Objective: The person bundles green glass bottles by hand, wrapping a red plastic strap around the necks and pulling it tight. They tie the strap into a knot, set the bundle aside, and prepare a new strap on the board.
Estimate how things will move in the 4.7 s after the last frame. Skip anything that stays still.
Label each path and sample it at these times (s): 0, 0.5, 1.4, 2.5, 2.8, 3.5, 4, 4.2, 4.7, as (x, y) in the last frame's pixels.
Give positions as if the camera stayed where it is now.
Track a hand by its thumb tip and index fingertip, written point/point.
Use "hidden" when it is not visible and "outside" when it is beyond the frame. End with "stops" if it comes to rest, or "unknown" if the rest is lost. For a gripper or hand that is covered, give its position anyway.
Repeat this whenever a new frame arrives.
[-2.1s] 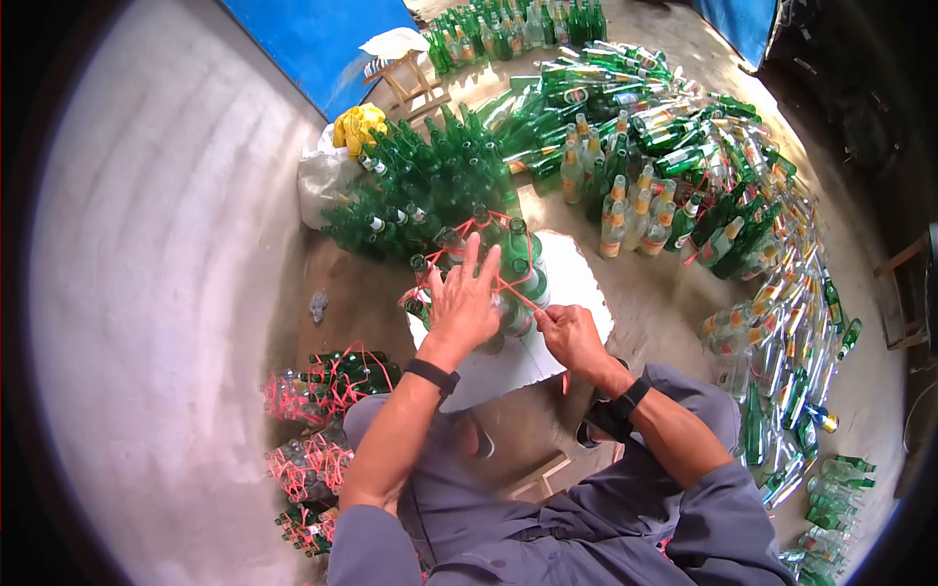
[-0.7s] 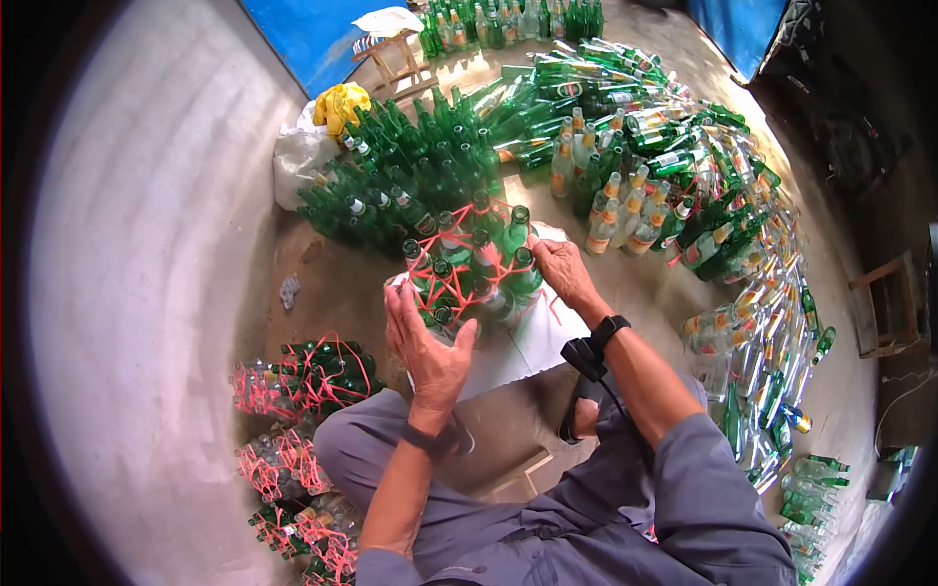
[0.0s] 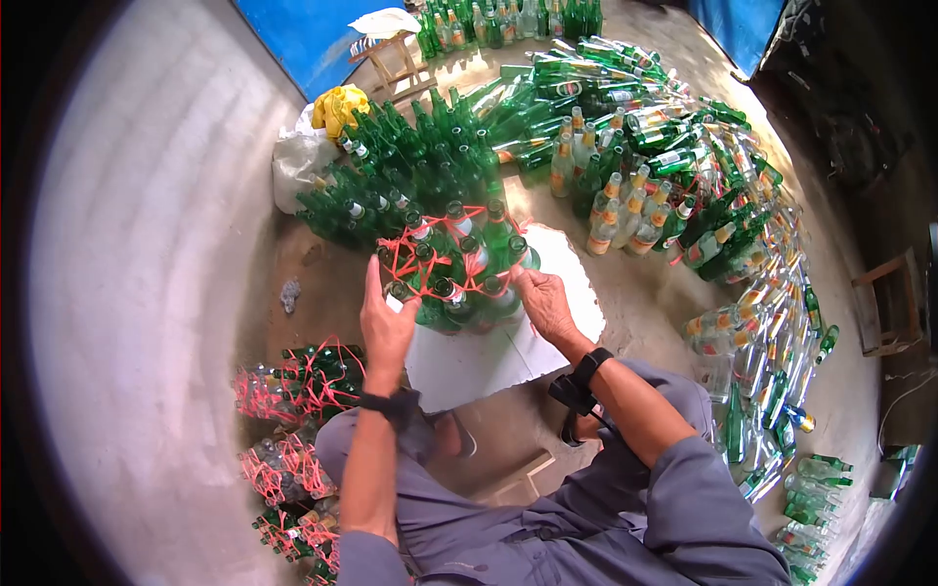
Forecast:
bundle of green glass bottles: (457, 272) (453, 265) (462, 261) (470, 265) stops
red plastic strap: (472, 287) (434, 252) (432, 244) (425, 248) (425, 248) (488, 263) (482, 258) (480, 255) (483, 248)
left hand: (416, 301)/(375, 258) (517, 256)/(502, 222) (525, 233)/(519, 221) (525, 257)/(535, 219) (519, 254)/(533, 222) (467, 262)/(466, 258) (451, 244)/(463, 228) (451, 238)/(464, 224) (457, 225)/(463, 223)
right hand: (514, 267)/(508, 287) (511, 271)/(504, 290) (523, 267)/(523, 277) (511, 269)/(524, 289) (519, 272)/(529, 289) (513, 271)/(518, 281) (510, 270)/(512, 279) stops

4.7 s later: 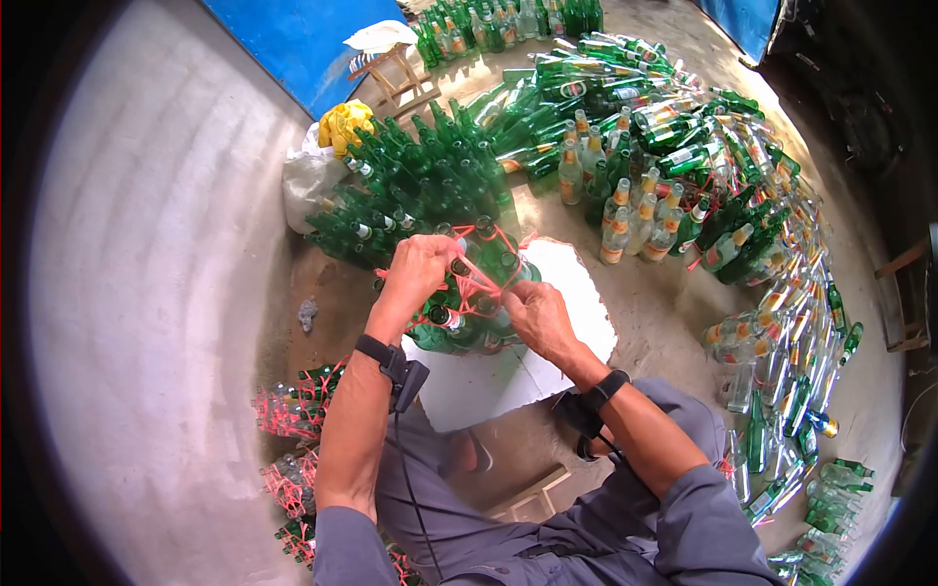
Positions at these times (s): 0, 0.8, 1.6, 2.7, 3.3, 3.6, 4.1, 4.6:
red plastic strap: (478, 275) (496, 284) (513, 295) (505, 271) (481, 279) (481, 282) (475, 307) (500, 304)
left hand: (449, 253)/(457, 250) (489, 296)/(475, 251) (503, 310)/(488, 267) (500, 310)/(486, 267) (451, 345)/(392, 313) (442, 336)/(393, 318) (407, 317)/(379, 295) (482, 300)/(488, 292)
right hand: (506, 293)/(506, 301) (519, 293)/(527, 308) (535, 303)/(541, 312) (505, 239)/(508, 248) (509, 241)/(513, 261) (513, 248)/(516, 268) (515, 301)/(512, 308) (513, 298)/(519, 309)

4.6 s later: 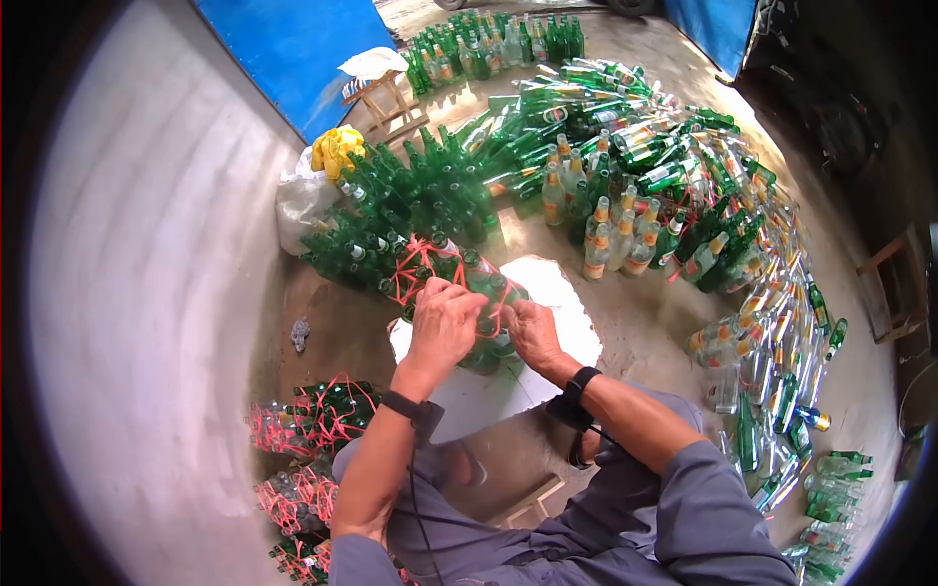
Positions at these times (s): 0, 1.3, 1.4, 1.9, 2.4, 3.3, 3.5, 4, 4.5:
red plastic strap: (491, 312) (490, 314) (491, 316) (490, 311) (489, 314) (481, 296) (477, 301) (453, 319) (458, 302)
left hand: (475, 307)/(480, 299) (480, 305)/(478, 301) (481, 305)/(478, 301) (474, 299)/(476, 293) (464, 302)/(464, 293) (464, 294)/(470, 279) (460, 306)/(465, 299) (425, 323)/(433, 316) (420, 294)/(422, 289)
right hand: (502, 308)/(509, 318) (504, 303)/(518, 328) (508, 301)/(519, 326) (507, 301)/(511, 318) (510, 303)/(510, 309) (482, 307)/(483, 309) (484, 307)/(486, 310) (481, 306)/(485, 305) (498, 301)/(500, 301)

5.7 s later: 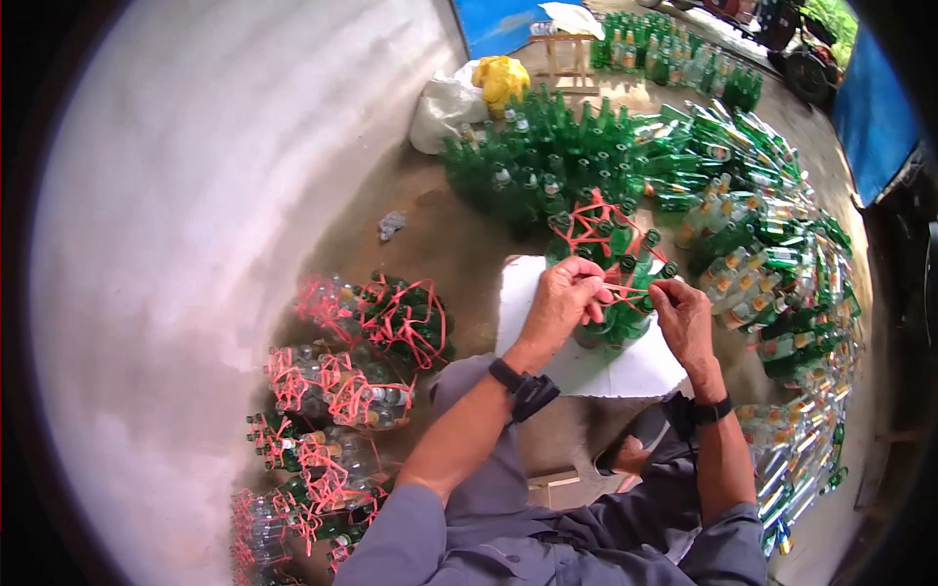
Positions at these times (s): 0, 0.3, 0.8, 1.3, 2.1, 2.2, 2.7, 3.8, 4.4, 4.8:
left hand: (598, 278)/(603, 276) (596, 274)/(599, 276) (584, 306)/(588, 306) (583, 321)/(587, 321) (586, 330)/(591, 325) (586, 334)/(593, 329) (592, 335)/(595, 334) (325, 325)/(336, 316) (420, 399)/(425, 397) (405, 334)/(410, 341)
right hand: (653, 291)/(653, 290) (670, 280)/(668, 283) (688, 284)/(686, 289) (690, 286)/(693, 292) (661, 282)/(666, 286) (659, 284)/(663, 285) (653, 285)/(658, 289) (669, 284)/(670, 301) (668, 307)/(651, 334) (660, 312)/(644, 342)

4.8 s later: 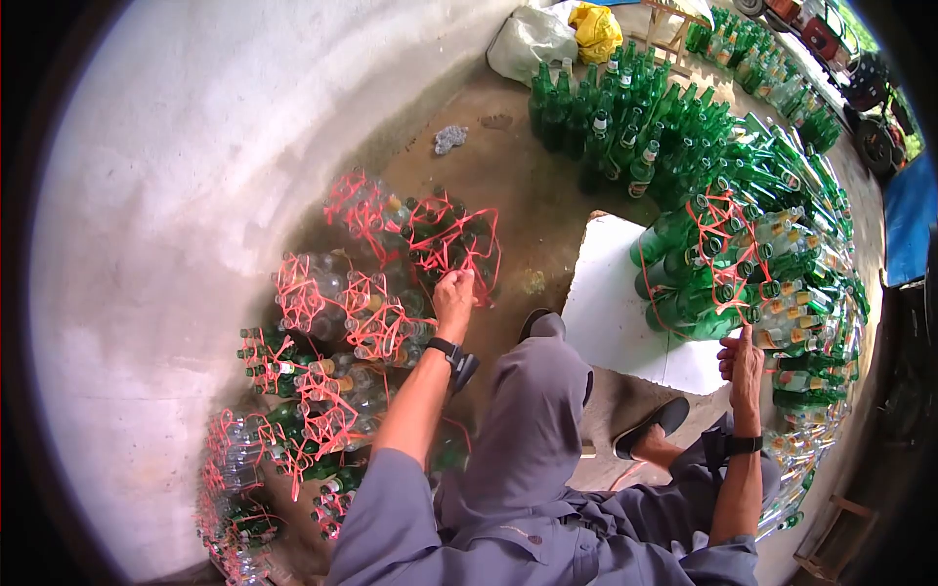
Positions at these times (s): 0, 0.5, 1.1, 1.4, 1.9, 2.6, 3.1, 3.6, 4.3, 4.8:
red plastic strap: hidden hidden hidden hidden (415, 256) (446, 279) (597, 287) (610, 312) (603, 396) (630, 423)
left hand: (471, 269)/(471, 277) (483, 318)/(484, 322) (399, 249)/(400, 247) (416, 238)/(405, 241) (417, 244)/(417, 257) (454, 239)/(461, 248) (633, 227)/(653, 220) (647, 381)/(656, 357) (647, 441)/(652, 434) (624, 414)/(617, 407)
right hand: (751, 324)/(722, 345) (751, 324)/(720, 344) (751, 323)/(719, 344) (751, 325)/(719, 344) (751, 325)/(720, 344) (745, 329)/(715, 349) (688, 354)/(680, 329) (635, 405)/(623, 396) (666, 450)/(648, 453) (639, 446)/(621, 442)

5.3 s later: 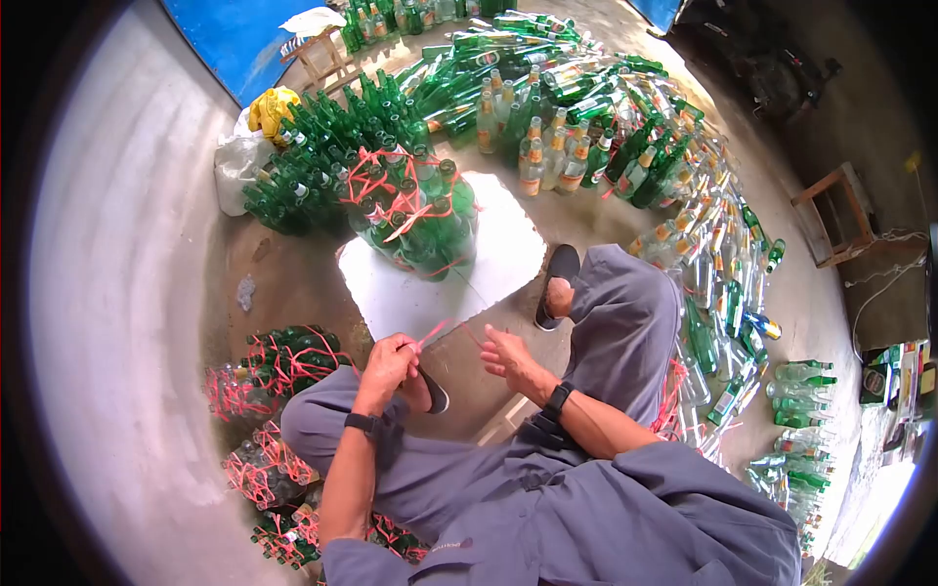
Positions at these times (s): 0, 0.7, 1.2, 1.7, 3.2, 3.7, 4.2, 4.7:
red plastic strap: (428, 337) (406, 307) (409, 309) (402, 305) (392, 296) stops
left hand: (413, 350)/(419, 355) (388, 339)/(393, 339) (397, 338)/(400, 340) (386, 334)/(390, 336) (380, 320)/(382, 320) stops
right hand: (482, 326)/(482, 336) (516, 279)/(503, 286) (522, 273)/(510, 280) (516, 284)/(503, 291) (505, 276)/(500, 287) (508, 265)/(518, 265) (369, 206)/(363, 155) (372, 214)/(358, 163)

